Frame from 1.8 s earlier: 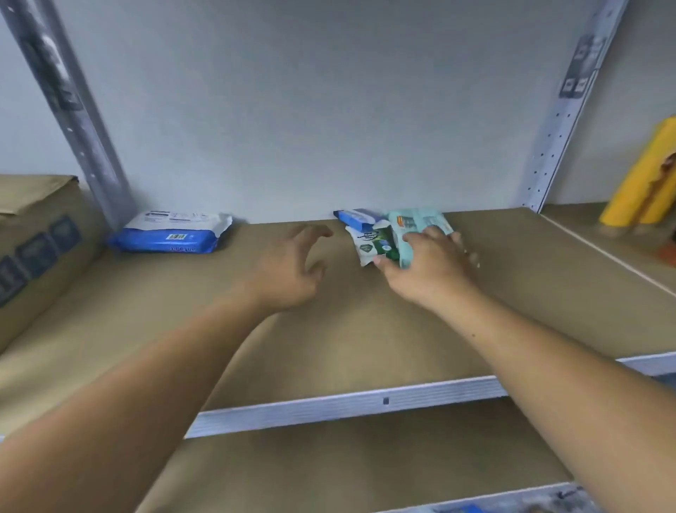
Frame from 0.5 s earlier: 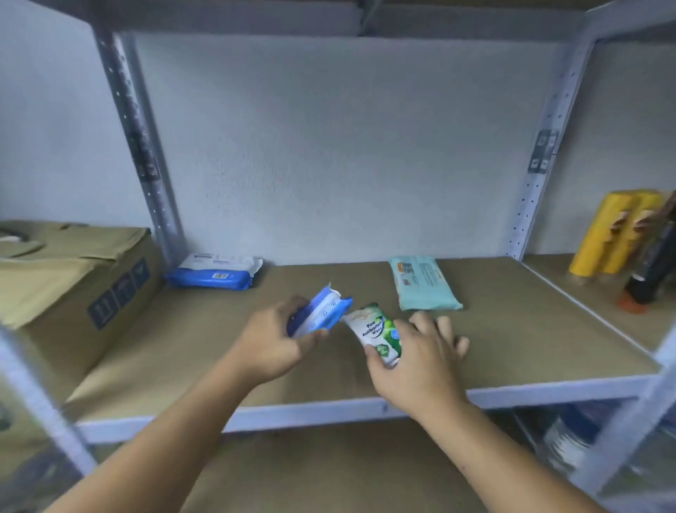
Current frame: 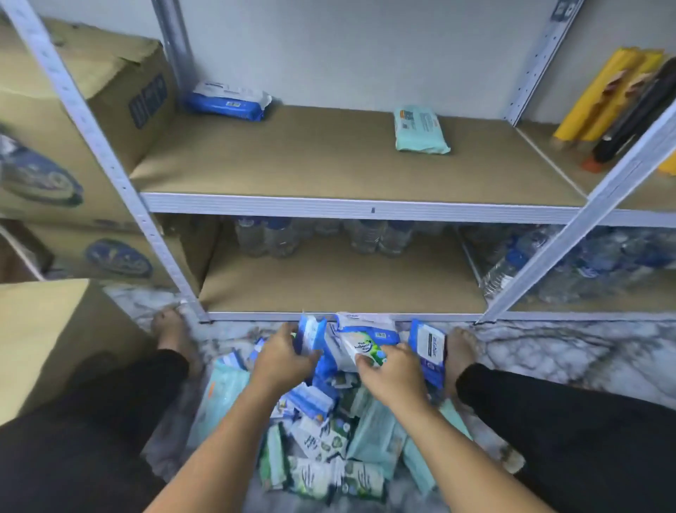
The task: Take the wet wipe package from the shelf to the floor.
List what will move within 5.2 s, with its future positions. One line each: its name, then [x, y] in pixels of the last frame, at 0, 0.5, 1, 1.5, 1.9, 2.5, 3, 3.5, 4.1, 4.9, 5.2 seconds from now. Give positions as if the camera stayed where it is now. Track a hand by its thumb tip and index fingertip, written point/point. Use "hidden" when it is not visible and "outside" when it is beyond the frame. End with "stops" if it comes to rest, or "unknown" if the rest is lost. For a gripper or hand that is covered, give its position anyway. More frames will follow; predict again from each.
small blue wipe packet: [309, 334] [268, 371] [266, 371] hidden hidden hidden hidden hidden hidden hidden hidden
small green and white wipe packet: [364, 347] [346, 386] [338, 379] [346, 380] stops
large blue Antabax wipe pack: [228, 102] [228, 102] [228, 102] [228, 102] [228, 102] [228, 102] [228, 102] [234, 99] [250, 124] [304, 326] [319, 358]
teal wipe pack: [419, 130] [419, 130] [419, 130] [419, 130] [419, 130] [415, 118] [391, 118] [312, 111] [310, 112] [368, 314] [367, 364]
left hand: [320, 351]/[303, 337] [293, 410]/[265, 392] [296, 414]/[273, 389] [282, 367]/[274, 343] [326, 219]/[332, 200] [345, 132]/[346, 110] [335, 134]/[335, 114] [236, 111]/[224, 89] [258, 132]/[238, 119] [316, 338]/[294, 312] [327, 383]/[304, 353]
right hand: [358, 355]/[373, 363] [348, 404]/[365, 391] [339, 400]/[359, 386] [354, 349]/[360, 340] [400, 215]/[399, 206] [388, 126]/[423, 122] [382, 129]/[406, 117] [309, 125]/[322, 99] [305, 129]/[321, 108] [355, 330]/[382, 308] [355, 389]/[379, 361]

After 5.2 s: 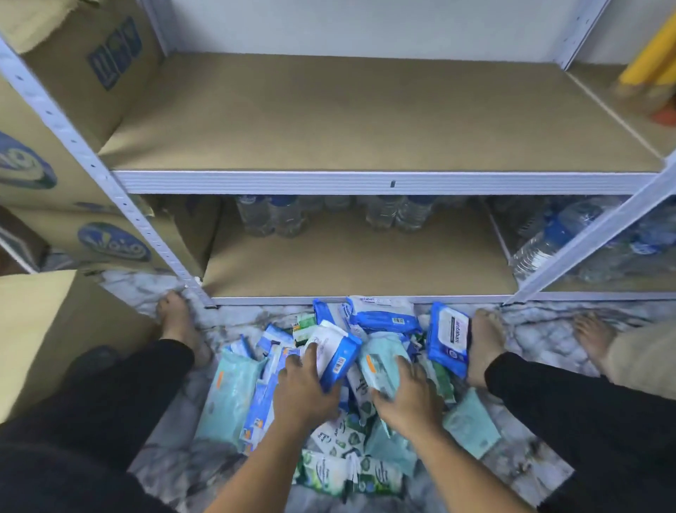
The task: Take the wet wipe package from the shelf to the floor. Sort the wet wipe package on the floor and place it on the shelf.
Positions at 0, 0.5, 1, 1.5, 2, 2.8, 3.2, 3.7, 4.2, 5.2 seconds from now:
large blue Antabax wipe pack: [331, 353] [331, 361] [299, 365] [300, 370] [315, 371] [327, 374] [329, 375] [326, 374] [276, 321] [258, 264]
teal wipe pack: [384, 365] [385, 372] [410, 361] [414, 370] [420, 366] stops
large blue Antabax wipe pack: [333, 315] [333, 315] [333, 315] [333, 315] [323, 312] [384, 365] [387, 362] [385, 366] [359, 314] [320, 263]
left hand: [341, 382]/[314, 347] [346, 398]/[317, 351] [293, 364]/[295, 355] [294, 382]/[261, 347] [308, 398]/[304, 345] [327, 405]/[320, 345] [335, 401]/[320, 343] [326, 403]/[320, 343] [283, 343]/[268, 304] [268, 280]/[265, 270]
right hand: [371, 388]/[398, 356] [366, 406]/[395, 361] [417, 362]/[416, 353] [384, 359]/[388, 339] [335, 346]/[333, 322] [416, 358]/[419, 368] [393, 374]/[401, 380] [413, 395]/[359, 362] [357, 343]/[358, 297] [316, 286]/[308, 266]

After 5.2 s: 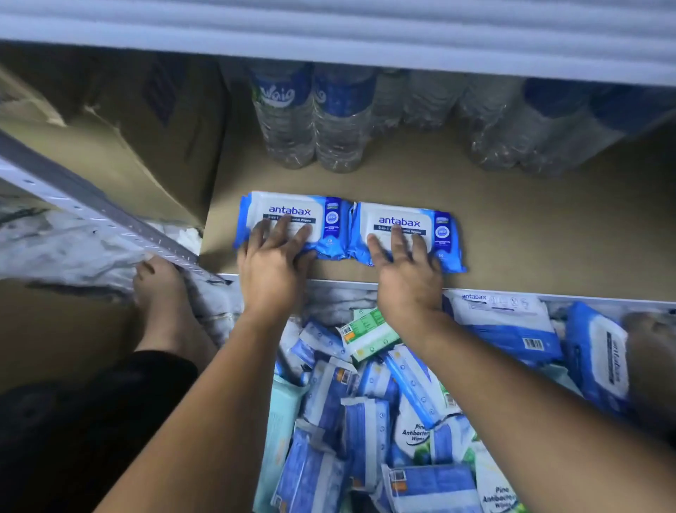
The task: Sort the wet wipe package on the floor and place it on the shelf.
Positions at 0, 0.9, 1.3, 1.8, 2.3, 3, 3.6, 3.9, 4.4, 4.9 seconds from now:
large blue Antabax wipe pack: [293, 223] [297, 202] stops
large blue Antabax wipe pack: [406, 235] [399, 210] stops
large blue Antabax wipe pack: [505, 325] [505, 325] [505, 325] [519, 328] [507, 322] [502, 369] [468, 441] [465, 435] [470, 455] [445, 460]
large blue Antabax wipe pack: [600, 358] [600, 358] [600, 358] [601, 358] [595, 349] [602, 409] [549, 427] [551, 421] [562, 426] [557, 422]
left hand: [309, 253]/[305, 233] [344, 295]/[350, 258] [495, 427]/[488, 372] [518, 379]/[514, 327] [496, 348]/[497, 320] [469, 382]/[458, 409] [438, 475]/[462, 392] [420, 467]/[505, 409] [451, 478]/[479, 392] outside/[426, 403]
right hand: [390, 271]/[377, 232] [439, 312]/[450, 253] [654, 459]/[653, 418] [617, 391]/[635, 384] [589, 362]/[617, 359] [654, 496]/[664, 405] outside/[610, 429] [550, 502]/[612, 422] [558, 501]/[593, 432] outside/[594, 419]

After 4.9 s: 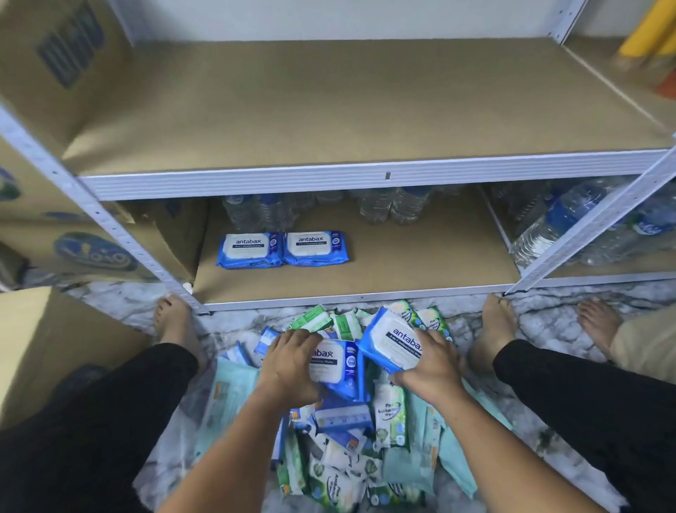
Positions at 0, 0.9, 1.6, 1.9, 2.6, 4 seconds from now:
teal wipe pack: [426, 371] [426, 371] [426, 371] [414, 361] [422, 366] [429, 375]
large blue Antabax wipe pack: [330, 365] [248, 242] stops
large blue Antabax wipe pack: [394, 343] [307, 239] [315, 240] stops
left hand: [331, 393]/[320, 339] [255, 251]/[248, 233] [293, 283]/[275, 261] [336, 355]/[329, 328] [368, 392]/[358, 361] [379, 394]/[374, 374]
right hand: [388, 380]/[411, 337] [310, 258]/[307, 230] [336, 297]/[345, 271] [413, 367]/[420, 340] [426, 388]/[447, 361] [441, 387]/[441, 387]

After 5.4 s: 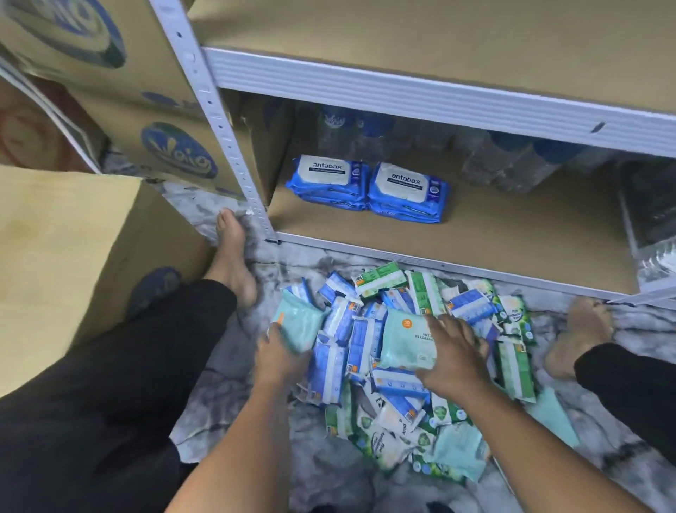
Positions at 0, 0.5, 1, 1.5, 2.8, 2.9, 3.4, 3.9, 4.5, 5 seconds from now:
teal wipe pack: [420, 342] [428, 343] [492, 367] [505, 378] [526, 367] [541, 352] [568, 263] [567, 256] [577, 223] [579, 226]
teal wipe pack: [295, 324] [286, 320] [386, 298] [414, 347] [437, 349] [455, 336] [491, 248] [484, 229] [498, 204] [500, 209]
left hand: [310, 352]/[282, 329] [306, 346]/[276, 335] [392, 339]/[356, 285] [393, 360]/[400, 325] [433, 380]/[422, 314] [448, 364]/[440, 300] [480, 267]/[479, 221] [489, 253]/[495, 237] [499, 226]/[513, 208] [479, 350]/[479, 330]
right hand: [413, 366]/[431, 309] [420, 368]/[441, 312] [477, 395]/[500, 347] [491, 404]/[514, 364] [516, 391]/[537, 345] [529, 376]/[553, 332] [552, 287]/[573, 251] [552, 285]/[555, 255] [562, 251]/[561, 222] [546, 393]/[546, 371]

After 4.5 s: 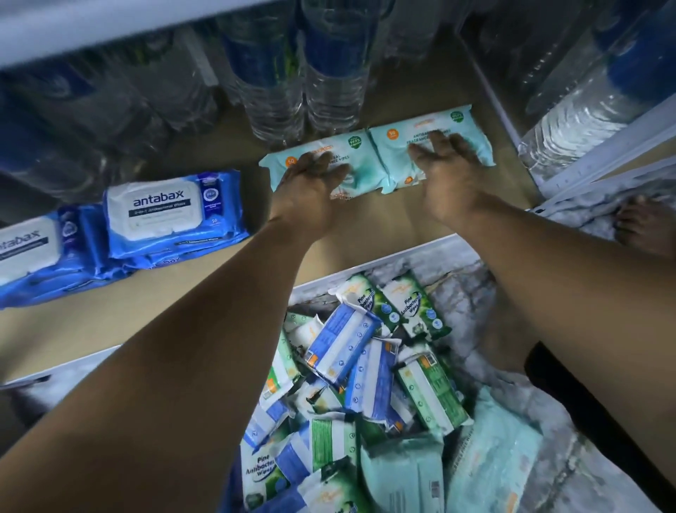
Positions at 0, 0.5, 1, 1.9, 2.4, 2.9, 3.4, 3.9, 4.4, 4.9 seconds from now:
teal wipe pack: [405, 474] [405, 474] [405, 474] [400, 472] [401, 492] [393, 502] [399, 471] [297, 445] [291, 425] [292, 406]
teal wipe pack: [492, 457] [492, 457] [487, 463] [488, 448] [494, 454] [489, 449] [512, 469] [416, 484] [395, 455] [392, 444]
left hand: [337, 197]/[345, 162] [362, 427]/[359, 382] outside/[346, 463] [418, 510]/[369, 446] outside/[470, 500] [372, 502]/[449, 486] outside/[431, 472] outside/[298, 490] [229, 500]/[253, 490] outside/[224, 448]
right hand: [431, 190]/[414, 150] [474, 435]/[466, 393] outside/[536, 481] [469, 464]/[544, 443] [468, 481]/[528, 460] [461, 475]/[547, 452] outside/[538, 491] outside/[408, 510] [412, 488]/[414, 460] [399, 475]/[435, 425]

